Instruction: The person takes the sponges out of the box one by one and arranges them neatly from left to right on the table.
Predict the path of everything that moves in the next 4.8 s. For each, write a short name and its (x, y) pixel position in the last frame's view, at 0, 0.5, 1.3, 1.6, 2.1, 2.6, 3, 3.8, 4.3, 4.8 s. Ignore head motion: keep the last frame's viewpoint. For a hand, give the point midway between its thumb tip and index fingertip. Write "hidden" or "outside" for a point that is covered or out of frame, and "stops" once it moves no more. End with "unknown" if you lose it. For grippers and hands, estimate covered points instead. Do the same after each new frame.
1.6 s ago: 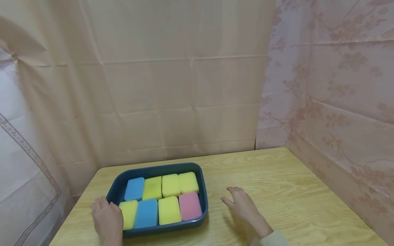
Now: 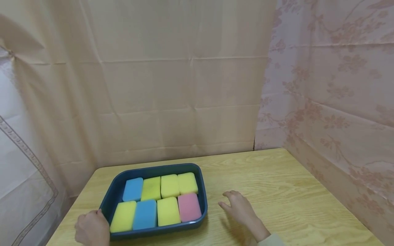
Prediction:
pink sponge: (189, 206) (189, 206) (189, 206) (184, 209) (184, 209) (183, 209) (183, 209) (184, 210) (188, 205) (190, 199)
right hand: (221, 199) (208, 194) (185, 203) (185, 206) (187, 199) (187, 198) (189, 198) (190, 203) (195, 194) (193, 189)

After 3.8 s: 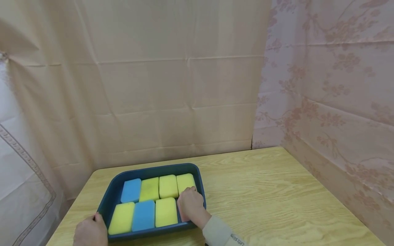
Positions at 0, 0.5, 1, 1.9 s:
pink sponge: (182, 210) (186, 205) (188, 198) hidden
right hand: (188, 203) (194, 194) (191, 189) unknown

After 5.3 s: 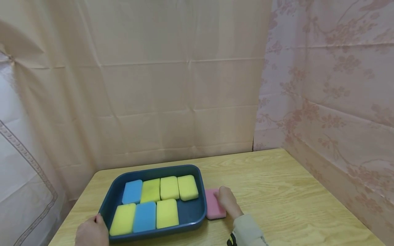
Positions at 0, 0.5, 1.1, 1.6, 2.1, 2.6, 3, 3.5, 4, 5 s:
right hand: (217, 195) (217, 195) (217, 186) (208, 182) (191, 191) (182, 201) (175, 205) (172, 210) stops

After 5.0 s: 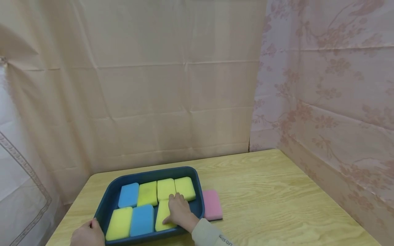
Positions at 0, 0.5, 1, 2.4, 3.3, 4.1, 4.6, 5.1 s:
yellow sponge: (165, 215) (165, 214) (164, 214) (167, 204) (176, 199) (198, 188) (214, 184) (226, 188)
right hand: (167, 211) (166, 210) (168, 206) (173, 189) (182, 184) (204, 178) (221, 178) (231, 182)

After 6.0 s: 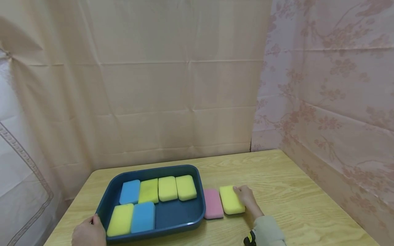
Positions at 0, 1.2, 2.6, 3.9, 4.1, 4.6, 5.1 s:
right hand: (236, 190) (234, 192) (234, 192) (224, 185) (222, 184) (216, 183) (207, 183)

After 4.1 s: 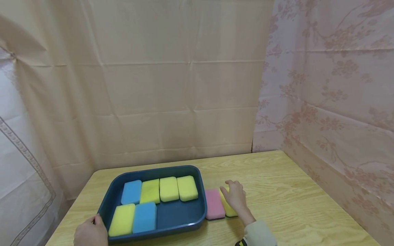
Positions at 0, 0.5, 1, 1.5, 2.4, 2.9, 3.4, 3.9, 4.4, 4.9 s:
right hand: (223, 185) (217, 184) (209, 183) (195, 190) (178, 203) (171, 207) (160, 212) (145, 224) (144, 221) (145, 220)

